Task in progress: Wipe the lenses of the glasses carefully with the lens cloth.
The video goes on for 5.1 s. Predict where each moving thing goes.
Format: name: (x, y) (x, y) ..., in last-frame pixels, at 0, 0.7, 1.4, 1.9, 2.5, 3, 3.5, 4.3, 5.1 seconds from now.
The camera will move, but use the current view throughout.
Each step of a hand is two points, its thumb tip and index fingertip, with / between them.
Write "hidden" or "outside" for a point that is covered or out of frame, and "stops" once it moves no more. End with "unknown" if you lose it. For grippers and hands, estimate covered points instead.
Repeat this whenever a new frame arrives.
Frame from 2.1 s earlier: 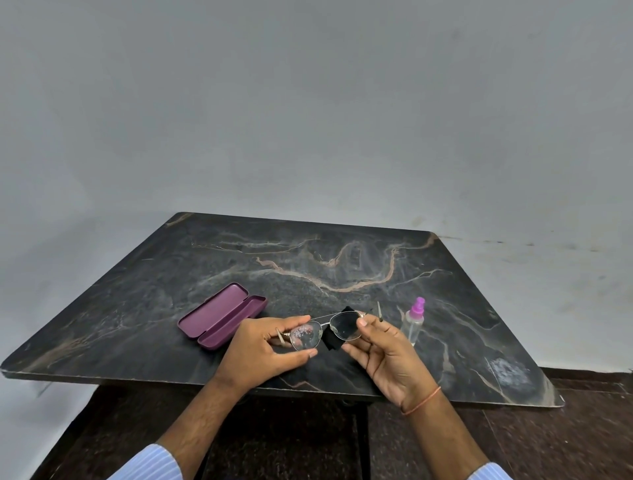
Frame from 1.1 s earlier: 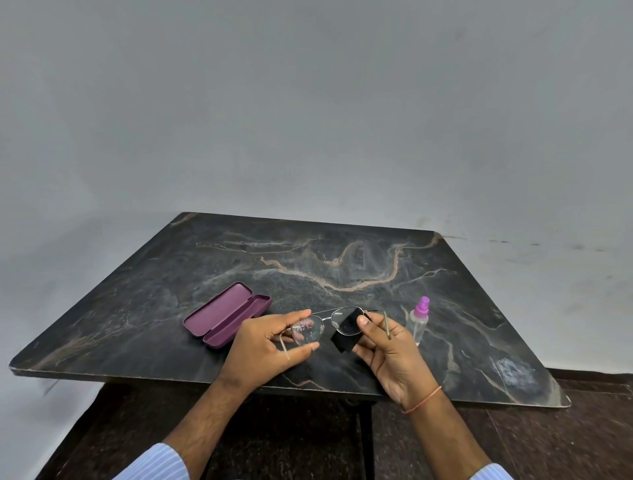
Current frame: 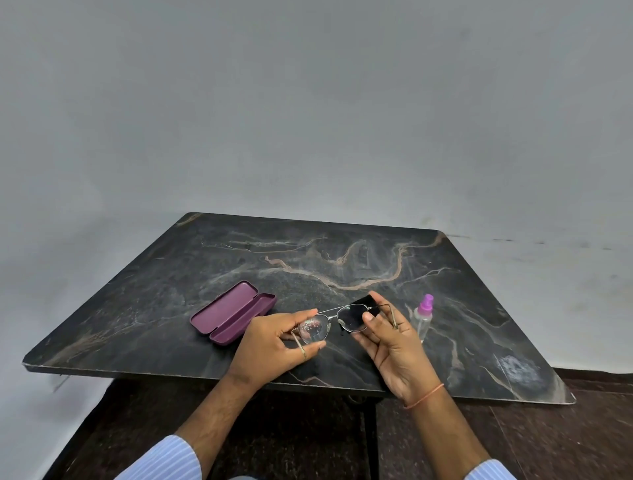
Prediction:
metal-framed eyeglasses: (333, 320) (332, 319) (331, 318) (332, 317) (333, 314) (337, 312) (336, 312) stops
black lens cloth: (361, 312) (359, 321) (354, 326) (352, 325) (358, 319) (361, 317) (358, 315) (318, 316) (309, 319)
left hand: (322, 343)/(314, 306) (320, 341)/(312, 304) (319, 341)/(312, 303) (320, 341)/(312, 303) (319, 338)/(315, 300) (321, 338)/(313, 297) (318, 340)/(312, 302) (314, 331)/(305, 294) (314, 331)/(308, 295)
right hand: (364, 318)/(365, 297) (363, 319)/(366, 304) (360, 320)/(358, 307) (361, 319)/(357, 305) (362, 317)/(369, 304) (364, 315)/(374, 302) (367, 313)/(367, 302) (324, 333)/(326, 313) (318, 329)/(316, 317)

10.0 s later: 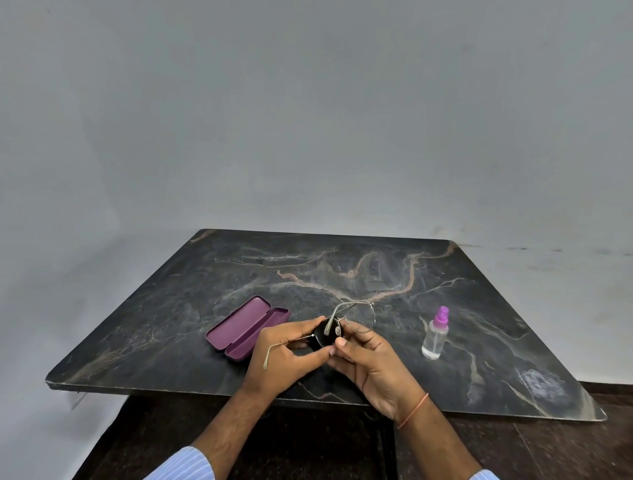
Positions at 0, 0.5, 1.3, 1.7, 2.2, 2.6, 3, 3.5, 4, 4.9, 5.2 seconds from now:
metal-framed eyeglasses: (343, 321) (342, 319) (345, 321) (346, 320) (343, 316) (331, 307) (335, 315) (333, 323) (328, 328) (336, 344) (337, 344)
black lens cloth: (326, 334) (335, 342) (325, 336) (328, 337) (337, 346) (337, 340) (350, 328) (348, 334) (354, 342) (358, 349) (363, 348)
left hand: (330, 345)/(323, 313) (330, 347)/(322, 312) (329, 347)/(324, 315) (331, 345)/(322, 307) (330, 344)/(320, 315) (319, 333)/(307, 304) (326, 341)/(314, 308) (337, 352)/(322, 302) (329, 351)/(322, 312) (334, 365)/(333, 331) (336, 367)/(335, 331)
right hand: (335, 347)/(334, 328) (334, 344)/(334, 333) (335, 347)/(332, 331) (335, 343)/(333, 331) (335, 337)/(331, 338) (341, 336)/(336, 332) (365, 323)/(356, 319) (356, 326)/(352, 325) (363, 333)/(361, 334) (352, 347)/(348, 340) (355, 341)/(352, 339)

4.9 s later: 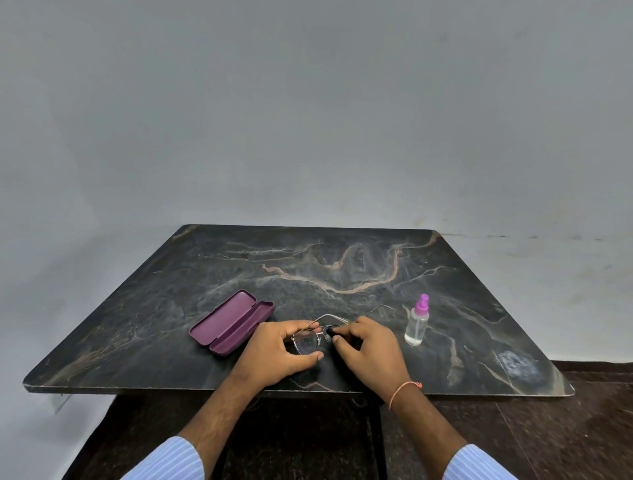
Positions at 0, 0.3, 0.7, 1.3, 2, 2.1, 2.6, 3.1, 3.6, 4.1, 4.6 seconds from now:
right hand: (336, 336)/(333, 330) (340, 330)/(337, 329) (337, 334)/(330, 326) (343, 329)/(336, 319) (341, 338)/(339, 339) (339, 344)/(338, 344) (339, 344)/(341, 351) (342, 334)/(339, 332) (339, 326)/(333, 321) (336, 331)/(331, 327) (341, 327)/(339, 320)

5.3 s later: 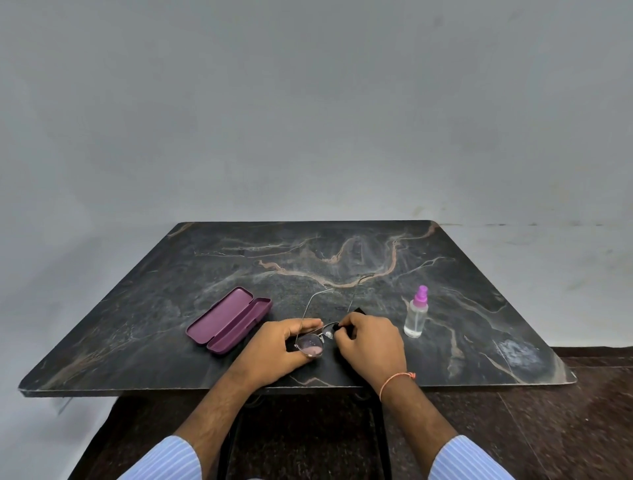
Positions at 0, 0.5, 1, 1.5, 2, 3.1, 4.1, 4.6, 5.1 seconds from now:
metal-framed eyeglasses: (323, 334) (324, 326) (323, 325) (320, 321) (320, 320) (313, 318) stops
black lens cloth: (347, 329) (348, 327) (348, 326) (347, 323) (339, 321) (297, 335) stops
left hand: (318, 350)/(318, 317) (318, 344)/(318, 328) (317, 345)/(311, 312) (312, 344)/(309, 308) (313, 344)/(309, 307) (304, 348)/(311, 310) stops
right hand: (342, 327)/(342, 325) (342, 323)/(345, 326) (340, 323)/(345, 328) (342, 322)/(340, 320) (341, 325)/(340, 330) (310, 333)/(309, 334) (311, 326)/(310, 322) (309, 327)/(313, 328) (311, 328)/(313, 329)

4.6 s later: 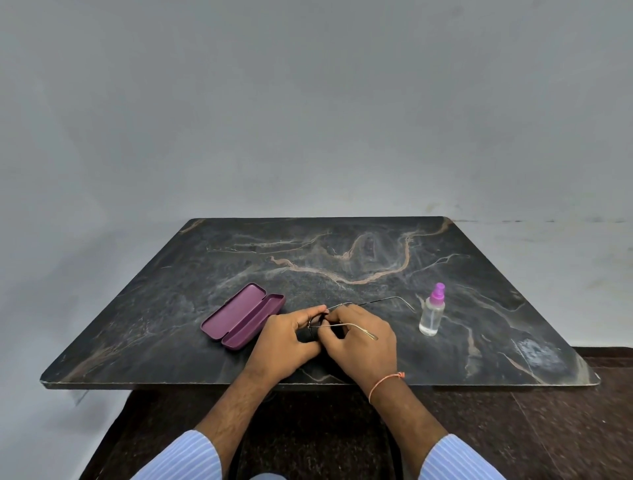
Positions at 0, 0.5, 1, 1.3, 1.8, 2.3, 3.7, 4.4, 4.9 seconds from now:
metal-framed eyeglasses: (325, 315) (327, 313) (326, 313) (328, 313) (324, 302) (323, 293) (327, 295) (328, 297) (320, 293)
black lens cloth: (310, 333) (310, 331) (309, 333) (311, 331) (342, 333) (310, 310) (309, 312) (311, 311) (319, 309)
left hand: (318, 343)/(324, 304) (318, 342)/(323, 303) (314, 340)/(323, 303) (318, 340)/(324, 304) (323, 330)/(313, 293) (321, 324)/(310, 286) (320, 322)/(314, 285) (321, 326)/(314, 288) (317, 319)/(306, 283)
right hand: (324, 324)/(327, 325) (326, 325)/(327, 326) (321, 331)/(318, 331) (324, 332)/(325, 333) (345, 318)/(347, 325) (325, 306)/(319, 306) (323, 311)/(315, 312) (324, 317)/(318, 305) (326, 311)/(323, 306)

